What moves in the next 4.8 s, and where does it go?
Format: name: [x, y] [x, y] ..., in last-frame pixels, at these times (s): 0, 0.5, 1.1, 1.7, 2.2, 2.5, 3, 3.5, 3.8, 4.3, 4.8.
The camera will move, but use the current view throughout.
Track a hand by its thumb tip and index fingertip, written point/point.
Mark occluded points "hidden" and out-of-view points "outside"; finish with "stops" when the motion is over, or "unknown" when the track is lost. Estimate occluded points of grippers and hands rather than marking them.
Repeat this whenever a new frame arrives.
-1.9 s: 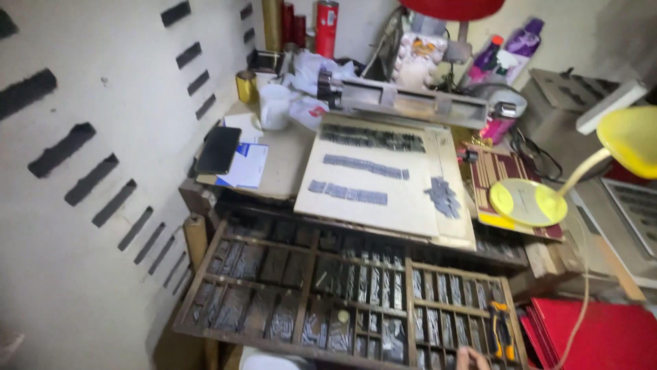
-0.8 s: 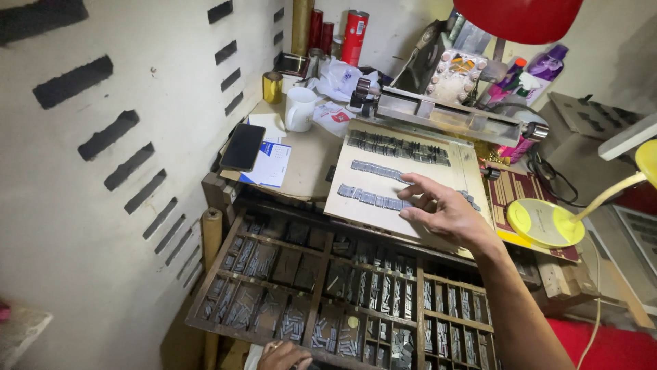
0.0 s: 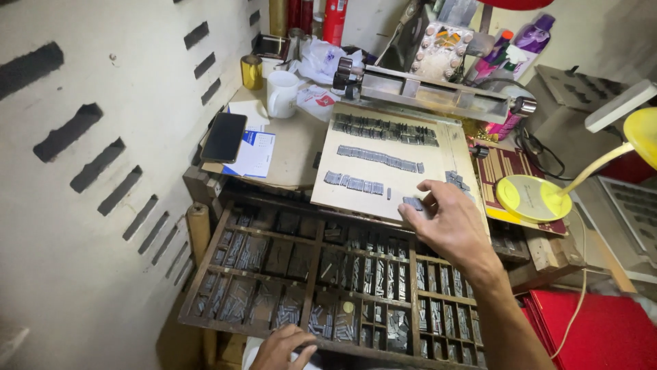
small bunch of grey metal type: [413, 203] [411, 205] [352, 338] [344, 341] [296, 353] [302, 347] [301, 344] [303, 321] [320, 332] [320, 335] [322, 338]
left hand: [314, 345]/[316, 338] [354, 292]/[356, 275] [336, 335]/[345, 318] [336, 336]/[338, 318] [302, 344]/[307, 338] [303, 339]/[310, 337] [287, 335]/[291, 328] [277, 312]/[281, 297] [302, 316]/[306, 303] [306, 322]/[311, 307] [310, 333]/[311, 315]
right hand: [401, 210]/[416, 197] [412, 213]/[418, 204] [350, 340]/[350, 323] [342, 337]/[340, 323] [376, 310]/[375, 310] [371, 277]/[375, 270] [265, 241]/[260, 241] [307, 298]/[305, 290] [310, 326]/[309, 311] [311, 327]/[311, 318] [317, 322]/[317, 321]

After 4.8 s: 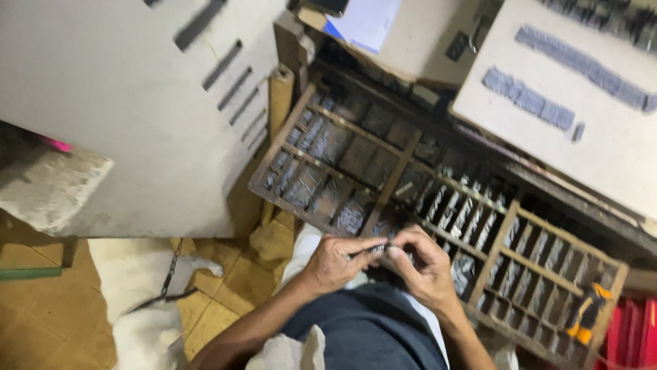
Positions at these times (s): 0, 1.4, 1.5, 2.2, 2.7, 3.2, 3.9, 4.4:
small bunch of grey metal type: [377, 249] [345, 235] [347, 238] [335, 239] [379, 253] [383, 259] [326, 249] [323, 240]
left hand: [381, 256]/[387, 239] [352, 239]/[362, 237] [356, 243]/[364, 238] [341, 243]/[348, 236] [379, 256]/[389, 246] [380, 257]/[391, 244] [333, 252]/[340, 250] [327, 243]/[338, 245]
right hand: [393, 249]/[392, 248] [398, 221]/[416, 198] [399, 224]/[421, 202] [427, 260]/[425, 256] [405, 259]/[402, 249] [386, 263]/[387, 252] [315, 193]/[317, 193] [334, 204]/[336, 192]

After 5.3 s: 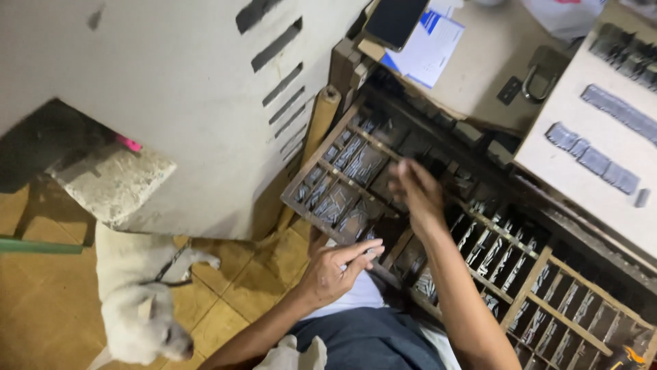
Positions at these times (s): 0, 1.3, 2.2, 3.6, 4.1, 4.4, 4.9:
small bunch of grey metal type: [368, 252] [402, 280] [394, 290] [404, 302] [403, 300] [399, 293] [391, 280]
left hand: [365, 256]/[381, 242] [390, 280]/[405, 263] [404, 296]/[404, 286] [413, 310]/[411, 301] [412, 307]/[413, 296] [403, 313]/[411, 306] [385, 298]/[408, 279]
right hand: [403, 169]/[399, 161] [414, 284]/[413, 278] outside outside outside outside [362, 247]/[358, 247]

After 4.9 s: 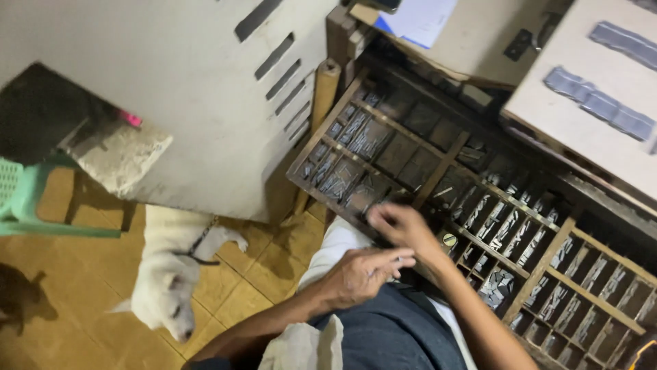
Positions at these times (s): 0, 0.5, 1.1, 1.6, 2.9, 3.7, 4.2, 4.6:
small bunch of grey metal type: [397, 251] [387, 236] hidden hidden hidden hidden hidden hidden
left hand: [390, 267]/[413, 248] [383, 241]/[397, 224] [385, 249]/[398, 227] [387, 247]/[402, 233] [379, 230]/[394, 217] [373, 212]/[381, 198] [367, 210]/[375, 201] [368, 214]/[376, 203]
right hand: [371, 220]/[368, 221] [407, 232]/[403, 225] [434, 234]/[432, 230] [444, 260]/[444, 253] [414, 145]/[419, 140] [406, 207]/[405, 205] [538, 225]/[532, 205] [644, 164]/outside

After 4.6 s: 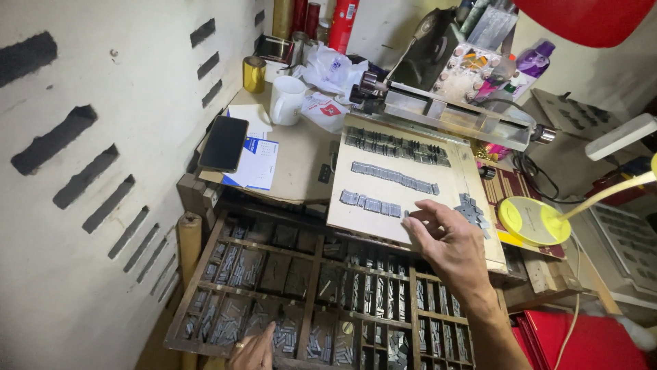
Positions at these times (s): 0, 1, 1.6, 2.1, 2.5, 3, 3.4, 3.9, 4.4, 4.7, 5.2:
small bunch of grey metal type: [390, 210] [390, 210] [390, 210] [390, 210] [390, 210] [390, 210] [395, 208] [410, 217] [414, 219] [413, 220] [353, 344]
left hand: [270, 339]/[274, 324] [270, 343]/[274, 325] [272, 345]/[274, 325] [271, 340]/[273, 325] [271, 338]/[275, 325] [271, 337]/[275, 326] [272, 336]/[275, 324] [271, 340]/[278, 323] [286, 336]/[290, 317] [341, 298]/[348, 284] [341, 353]/[346, 329]
right hand: [408, 227]/[416, 203] [419, 220]/[421, 200] [425, 225]/[422, 200] [423, 224]/[424, 202] [417, 225]/[417, 208] [407, 218]/[406, 208] [396, 220]/[391, 203] [410, 226]/[406, 216] [418, 230]/[419, 200] [415, 231]/[418, 213] [352, 356]/[355, 336]

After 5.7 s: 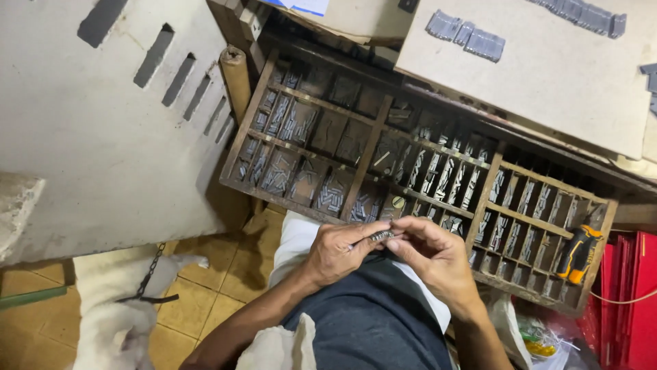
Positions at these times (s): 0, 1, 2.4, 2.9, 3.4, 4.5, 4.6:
small bunch of grey metal type: [381, 236] [380, 236] [334, 225] [324, 208] [342, 220] [312, 223] [312, 223]
left hand: [385, 242]/[387, 222] [383, 243]/[387, 226] [340, 231]/[344, 221] [324, 212]/[329, 197] [340, 219]/[347, 205] [314, 226]/[322, 218] [317, 227]/[325, 218]
right hand: [391, 249]/[388, 225] [390, 244]/[386, 233] [353, 197]/[349, 190] [359, 129]/[361, 123] [345, 224]/[344, 212] [321, 174]/[320, 169] [329, 155]/[330, 150]

